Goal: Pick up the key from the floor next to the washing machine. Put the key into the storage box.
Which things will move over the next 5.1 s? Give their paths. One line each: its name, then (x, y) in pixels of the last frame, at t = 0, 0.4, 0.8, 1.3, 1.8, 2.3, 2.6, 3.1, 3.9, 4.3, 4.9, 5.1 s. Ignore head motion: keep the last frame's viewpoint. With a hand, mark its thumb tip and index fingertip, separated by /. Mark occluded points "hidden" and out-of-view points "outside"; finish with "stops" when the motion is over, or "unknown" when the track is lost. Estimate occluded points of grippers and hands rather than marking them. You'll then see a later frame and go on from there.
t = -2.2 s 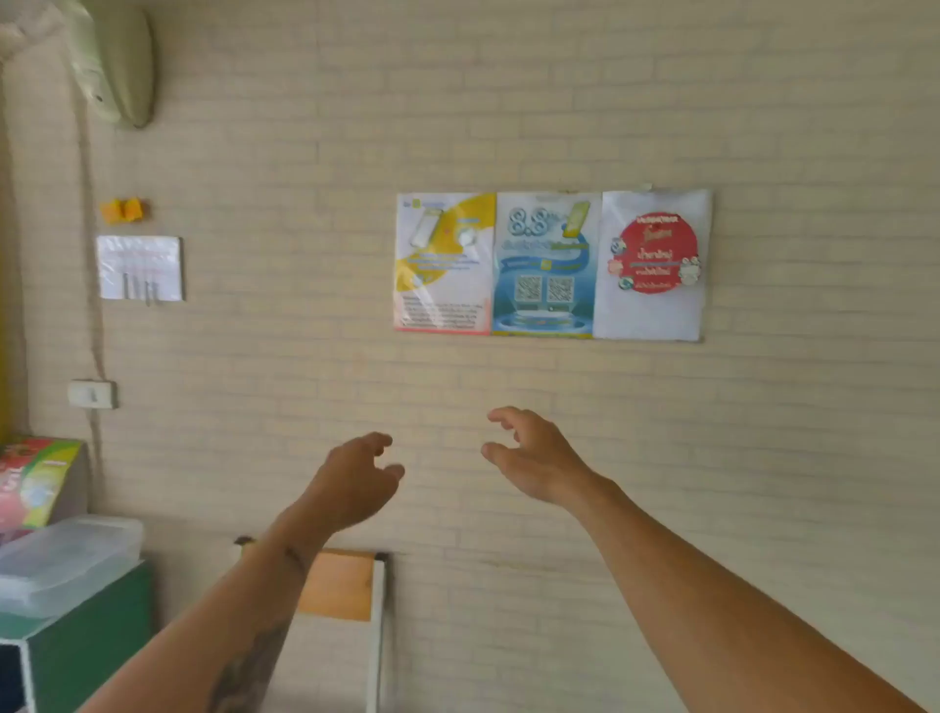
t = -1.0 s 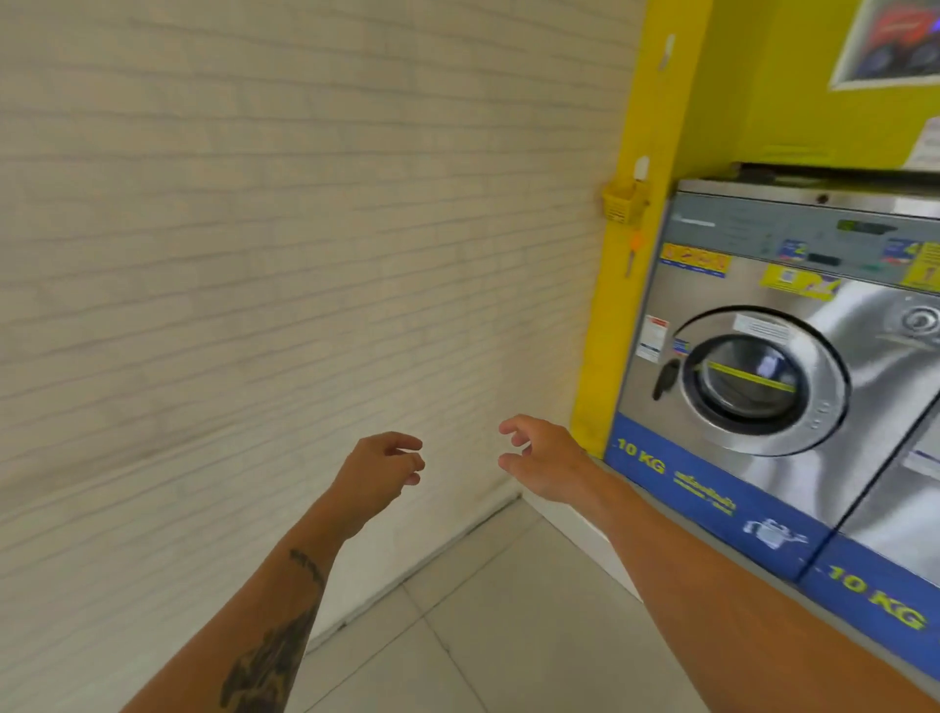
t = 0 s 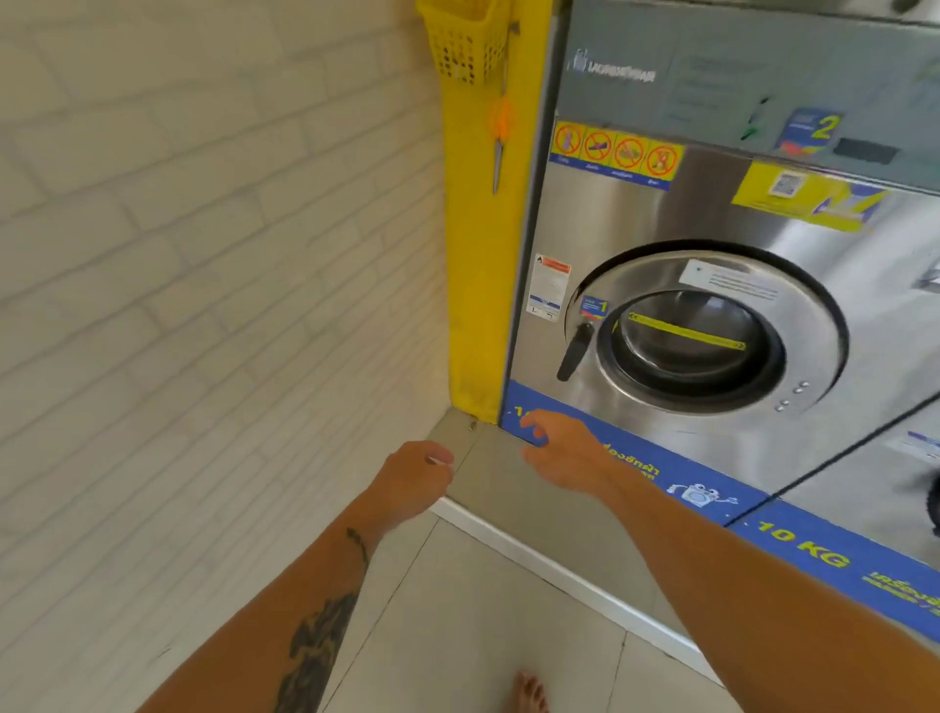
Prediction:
small bunch of metal keys: (473, 425) (473, 425) (473, 425) (473, 425) (470, 416) (467, 423) (447, 440) (426, 404) outside hidden hidden hidden
left hand: (449, 473)/(453, 460) (442, 410)/(450, 405) (460, 429)/(461, 421) (465, 437)/(475, 421) (474, 430)/(474, 421) (466, 428)/(471, 424) (443, 441)/(452, 431) (422, 410)/(426, 398) outside unknown
right hand: (526, 449)/(521, 422) (495, 404)/(494, 389) (489, 430)/(493, 412) (487, 465)/(491, 440) (483, 470)/(491, 449) (484, 469)/(491, 447) (484, 458)/(489, 439) (451, 413)/(449, 400) (196, 668)/(139, 639) unknown

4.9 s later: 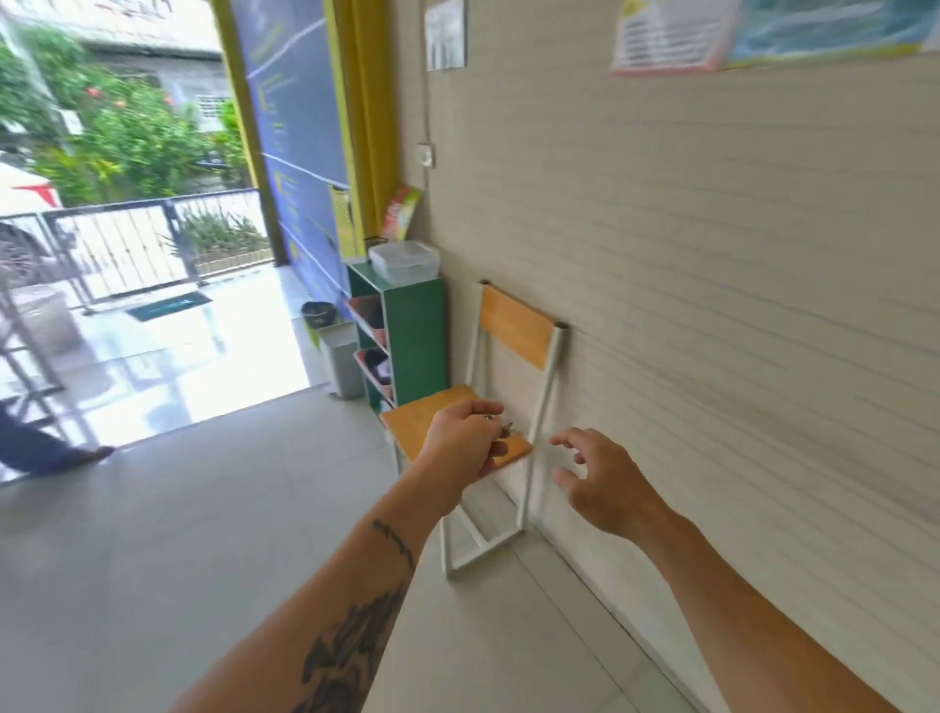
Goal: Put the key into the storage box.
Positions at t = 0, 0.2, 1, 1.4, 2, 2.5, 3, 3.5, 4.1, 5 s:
small bunch of metal keys: (502, 428) (435, 366) (311, 262) (336, 247) (358, 248) (369, 256) (373, 265) hidden hidden hidden
left hand: (482, 424)/(497, 408) (420, 364)/(431, 353) (304, 266)/(311, 259) (331, 251)/(337, 245) (354, 248)/(359, 246) (367, 256)/(373, 254) (368, 263)/(376, 260) (375, 260)/(378, 261) stops
right hand: (551, 463)/(543, 435) (481, 396)/(476, 376) (355, 273)/(359, 266) (373, 255)/(378, 249) (377, 245)/(386, 240) (374, 252)/(386, 247) (376, 254)/(386, 250) (373, 254)/(385, 244) (374, 254)/(388, 240) (376, 239)/(384, 231)

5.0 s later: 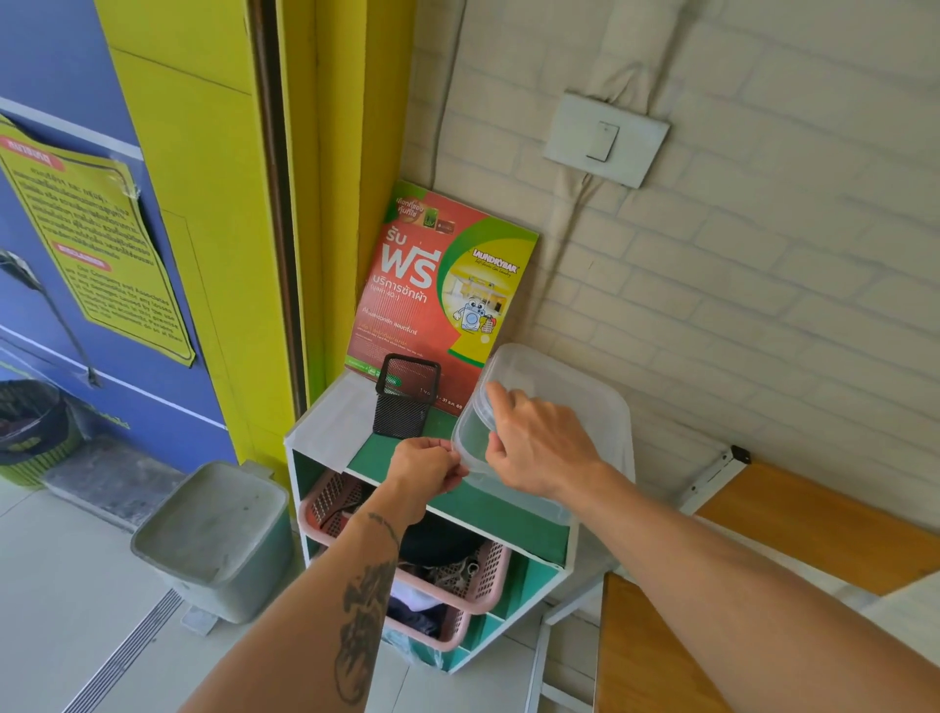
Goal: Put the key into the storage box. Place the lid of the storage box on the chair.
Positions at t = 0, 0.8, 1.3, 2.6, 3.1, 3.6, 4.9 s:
clear plastic storage box lid: (557, 416) (578, 401) (579, 417) (744, 525) (769, 670) (680, 681) (646, 682)
left hand: (451, 458)/(457, 455) (463, 409)/(469, 405) (513, 410)/(501, 387) (687, 512)/(688, 470) (722, 656)/(705, 608) (642, 679)/(630, 645) (696, 538)/(704, 521)
right hand: (498, 434)/(496, 393) (557, 462)/(544, 423) (556, 493)/(546, 450) (842, 596)/(867, 562) outside/(858, 688) outside/(740, 698) (777, 576)/(753, 534)

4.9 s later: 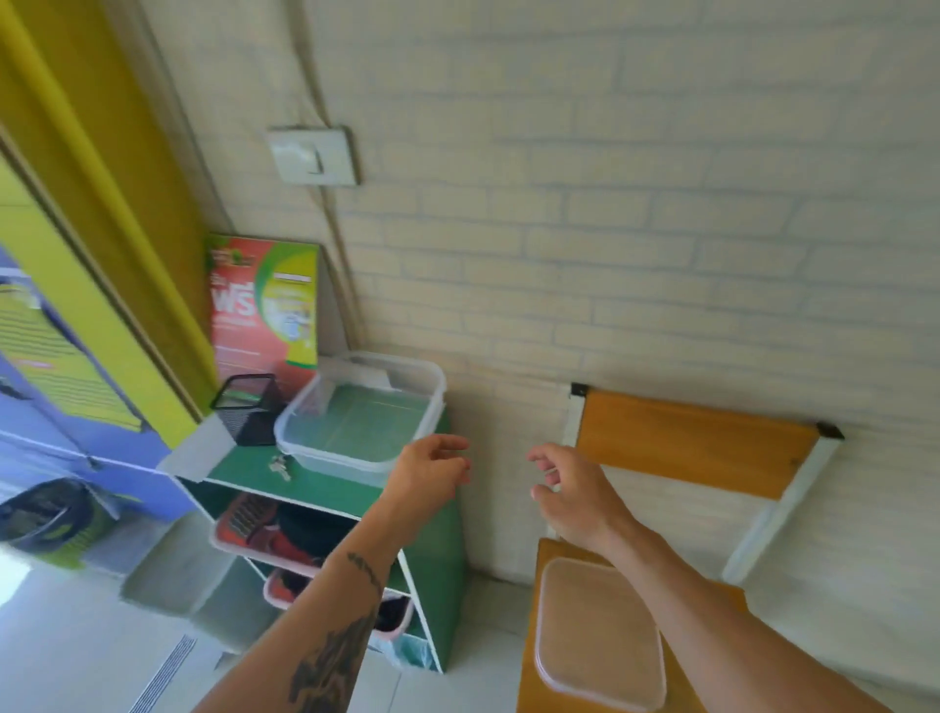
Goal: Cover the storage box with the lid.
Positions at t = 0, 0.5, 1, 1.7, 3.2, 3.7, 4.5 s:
small bunch of metal keys: (279, 466) (279, 466) (279, 466) (267, 459) (369, 427) stops
left hand: (458, 467)/(468, 452) (276, 443)/(291, 427) (279, 462)/(280, 441) (264, 454)/(267, 451) (318, 403)/(337, 399) (462, 437)/(485, 434) (552, 624)/(551, 601)
right hand: (538, 487)/(528, 456) (359, 448)/(363, 414) (387, 428)/(407, 393) (421, 440)/(446, 382) (419, 428)/(443, 381) (545, 494)/(567, 472) (643, 662)/(645, 639)

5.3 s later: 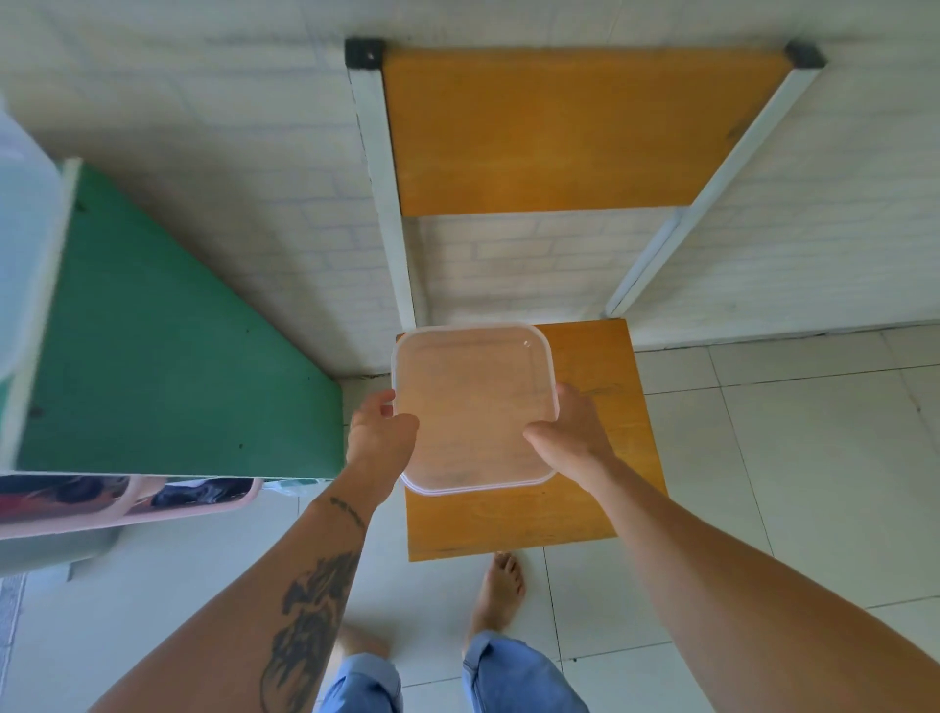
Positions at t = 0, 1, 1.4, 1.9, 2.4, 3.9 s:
clear plastic storage box lid: (476, 409) (237, 173) outside outside outside (36, 234)
left hand: (405, 424)/(391, 391) outside outside outside outside outside
right hand: (529, 433)/(536, 397) (199, 160)/(261, 67) outside outside outside outside

